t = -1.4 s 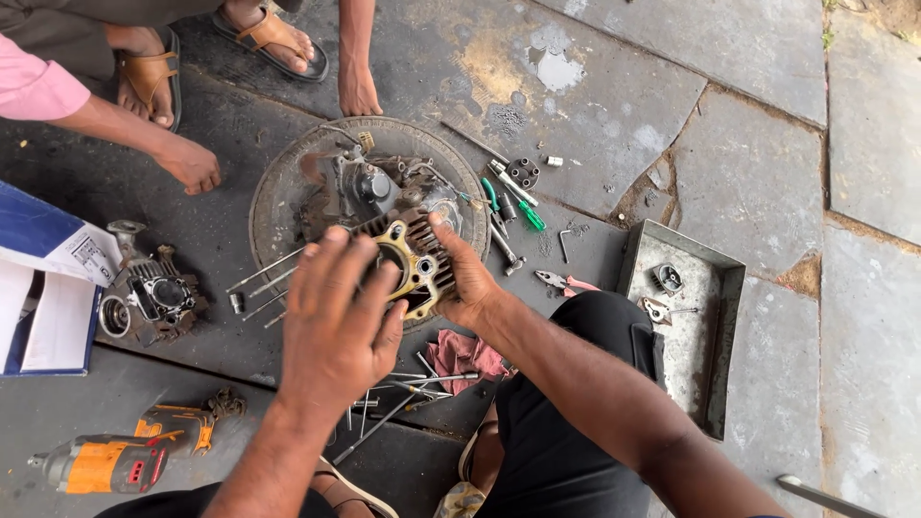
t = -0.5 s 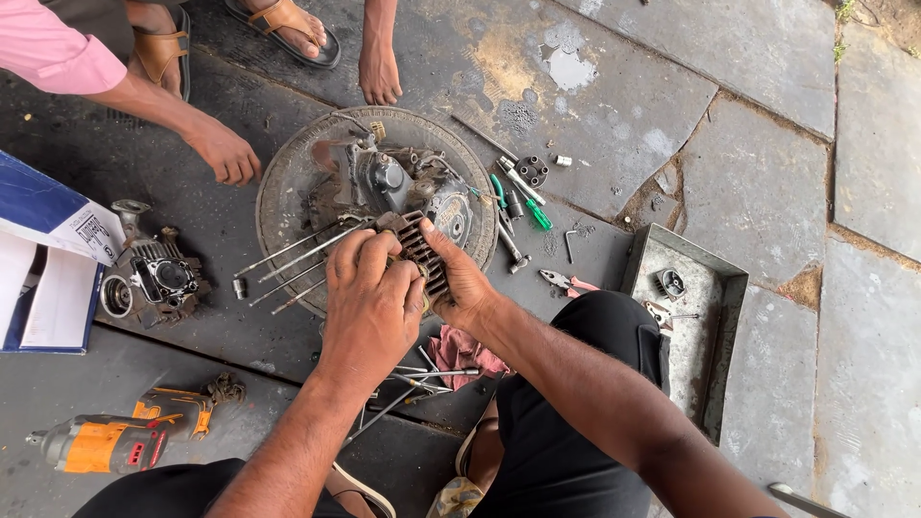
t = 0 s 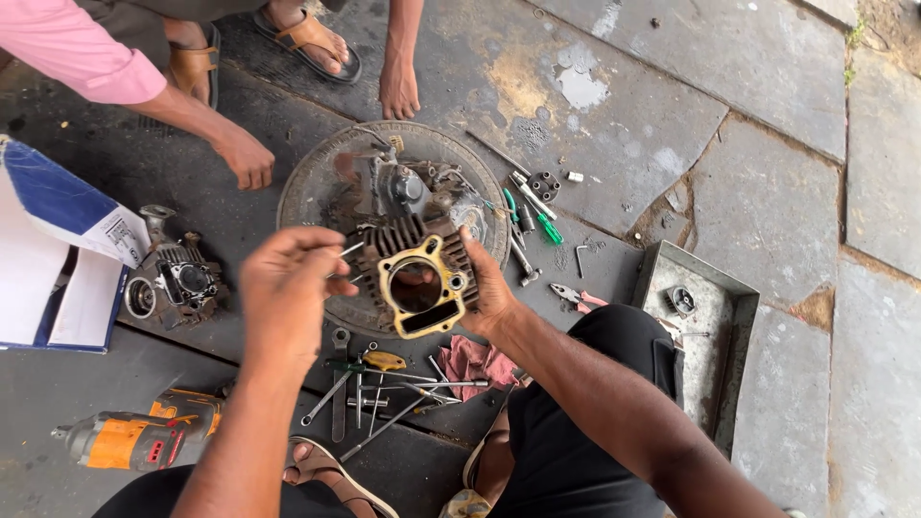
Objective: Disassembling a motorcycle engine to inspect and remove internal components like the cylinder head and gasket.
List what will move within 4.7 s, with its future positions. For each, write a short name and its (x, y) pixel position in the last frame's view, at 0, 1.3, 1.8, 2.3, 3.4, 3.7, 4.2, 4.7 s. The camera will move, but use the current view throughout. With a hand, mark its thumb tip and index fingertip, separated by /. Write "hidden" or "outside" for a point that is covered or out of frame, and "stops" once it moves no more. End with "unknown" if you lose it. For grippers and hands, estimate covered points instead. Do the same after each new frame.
finned cylinder block: (417, 276) (418, 276) (428, 256) stops
yellow metal gasket: (420, 288) (420, 287) (430, 265) (423, 271) (422, 267) (419, 268) (416, 269) (406, 271)
left hand: (337, 253)/(338, 241) (376, 265)/(369, 265) (402, 295)/(385, 310) (410, 306)/(400, 316) (419, 307)/(398, 318) (452, 318)/(433, 311) (443, 316)/(435, 311) (427, 314)/(421, 314)
right hand: (467, 235)/(429, 251) (459, 225)/(427, 237) (479, 212)/(440, 225) (473, 218)/(440, 229) (474, 216)/(440, 222) (470, 220)/(437, 229) stops

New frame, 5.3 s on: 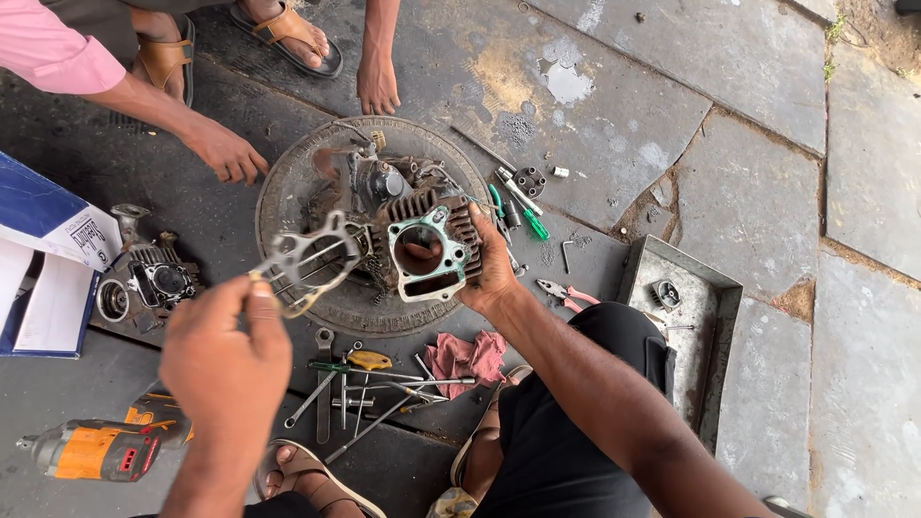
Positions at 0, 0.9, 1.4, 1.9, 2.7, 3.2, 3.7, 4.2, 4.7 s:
finned cylinder block: (426, 248) (424, 246) (399, 244) (398, 245) (409, 252) (410, 243) (416, 253) (419, 260) (412, 272)
yellow metal gasket: (307, 266) (270, 336) (283, 401) stops
left hand: (260, 287)/(257, 288) (257, 307)/(233, 302) (445, 285)/(429, 268) (436, 277)/(425, 281) (378, 355)/(371, 345) (427, 294)/(433, 283) (387, 356)/(379, 343) (389, 325)/(359, 269) (406, 340)/(371, 276)
right hand: (475, 204)/(436, 223) (476, 202)/(441, 218) (453, 213)/(416, 227) (447, 215)/(416, 233) (454, 212)/(429, 224) (449, 217)/(418, 233) (463, 211)/(427, 222) (466, 209)/(435, 237) (469, 224)/(427, 231)

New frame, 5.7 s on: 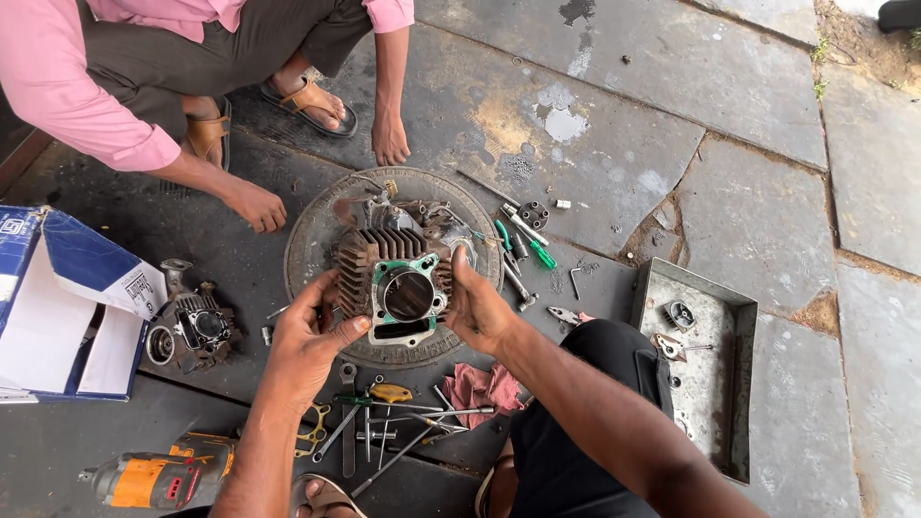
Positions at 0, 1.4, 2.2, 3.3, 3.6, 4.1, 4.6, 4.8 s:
finned cylinder block: (396, 288) (409, 297) (412, 327) (374, 291) (373, 288) (377, 279) (381, 285) (384, 307)
small metal ring: hidden hidden hidden hidden hidden hidden (396, 358) (399, 379)
left hand: (371, 325)/(342, 275) (385, 338)/(366, 292) (420, 373)/(362, 282) (304, 300)/(375, 293) (304, 295)/(389, 293) (305, 291)/(398, 291) (316, 294)/(407, 302) (322, 314)/(413, 321)
right hand: (462, 252)/(431, 267) (454, 264)/(437, 275) (447, 285)/(411, 318) (434, 263)/(418, 246) (432, 252)/(420, 241) (432, 243)/(420, 235) (439, 248)/(427, 245) (438, 266)/(427, 265)

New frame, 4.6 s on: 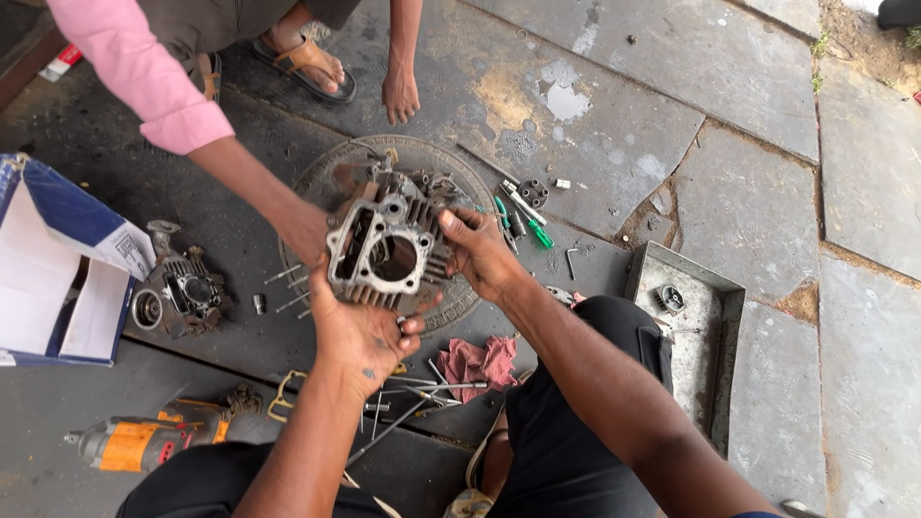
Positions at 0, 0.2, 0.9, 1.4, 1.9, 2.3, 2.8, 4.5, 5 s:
finned cylinder block: (386, 249) (389, 271) (399, 292) (402, 298) (398, 297) (400, 296) (420, 292) (662, 343) (666, 400)
small metal ring: (401, 321) (405, 341) hidden hidden hidden hidden hidden hidden (335, 337)
left hand: (322, 253)/(413, 266) (328, 274)/(419, 285) (332, 281)/(426, 314) (340, 281)/(421, 318) (339, 280)/(416, 317) (339, 277)/(412, 313) (382, 297)/(398, 333) (339, 368)/(334, 369) (328, 349)/(325, 362)
right hand: (446, 213)/(432, 212) (445, 231)/(431, 233) (461, 259)/(454, 257) (454, 274)/(445, 270) (453, 278)/(449, 272) (456, 279)/(451, 269) (476, 255)/(441, 269) (664, 327)/(679, 347) (672, 397)/(684, 406)

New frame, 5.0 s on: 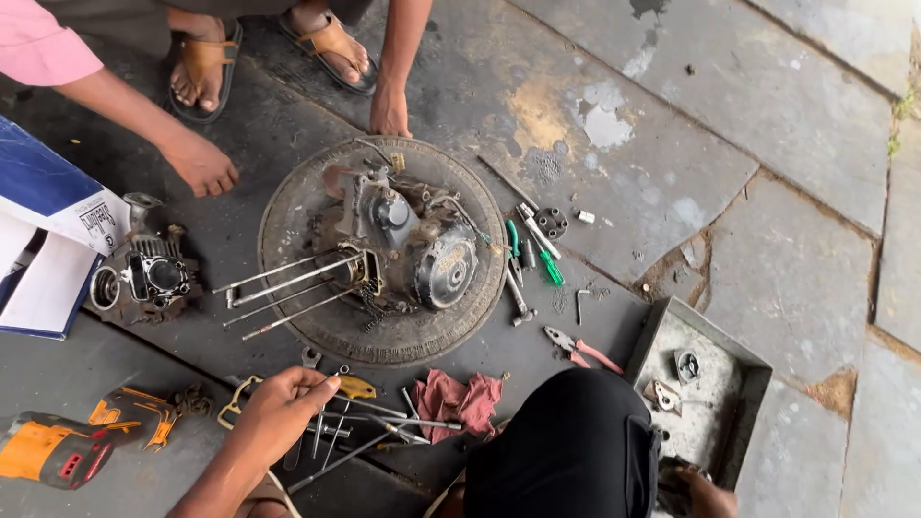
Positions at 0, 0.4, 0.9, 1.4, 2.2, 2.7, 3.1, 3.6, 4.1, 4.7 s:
finned cylinder block: (676, 486) outside stops
cylinder head with intake pipe: (147, 278) (147, 278) (147, 278) (147, 278) (192, 305) (193, 315) (370, 368) (426, 370) stops
left hand: (334, 384)/(328, 393) (314, 324)/(367, 352) (375, 347)/(389, 338) (199, 342)/(161, 353) (205, 323)/(179, 322) (186, 332)/(157, 342) (335, 395)/(332, 358) (399, 411)/(395, 371) (396, 416)/(388, 373) (394, 410)/(393, 380)
right hand: (684, 485)/(694, 498) (783, 388)/(792, 362) (418, 339)/(390, 343) (658, 333)/(642, 331) (760, 374)/(771, 348) (552, 415)/(538, 369) (482, 339)/(421, 330) (498, 350)/(464, 347) (486, 339)/(453, 344) (489, 339)/(457, 341)

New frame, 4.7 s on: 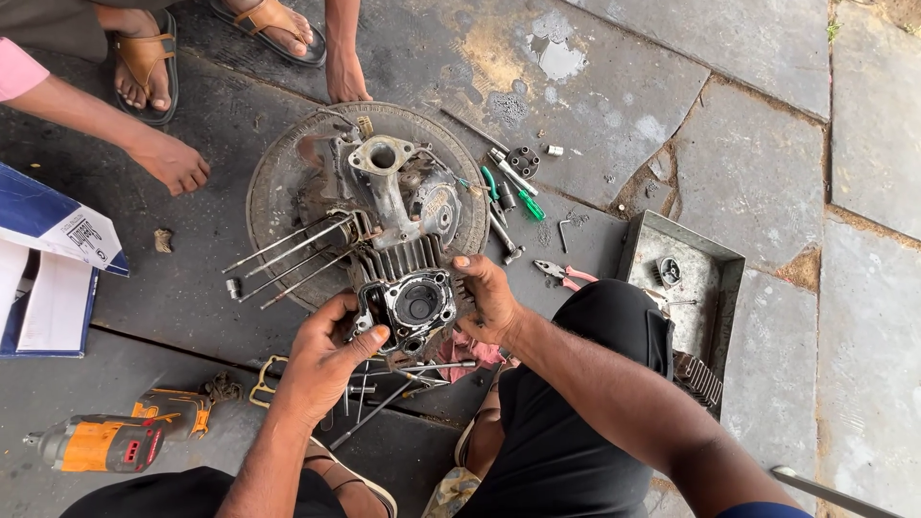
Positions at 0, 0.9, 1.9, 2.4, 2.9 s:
left hand: (385, 331)/(380, 309) (414, 360)/(394, 327) (403, 347)/(371, 290) (393, 317)/(381, 307) (395, 312)/(386, 297)
right hand: (460, 255)/(432, 267) (454, 233)/(426, 251) (502, 215)/(468, 275) (498, 223)/(470, 271) (487, 226)/(464, 270)

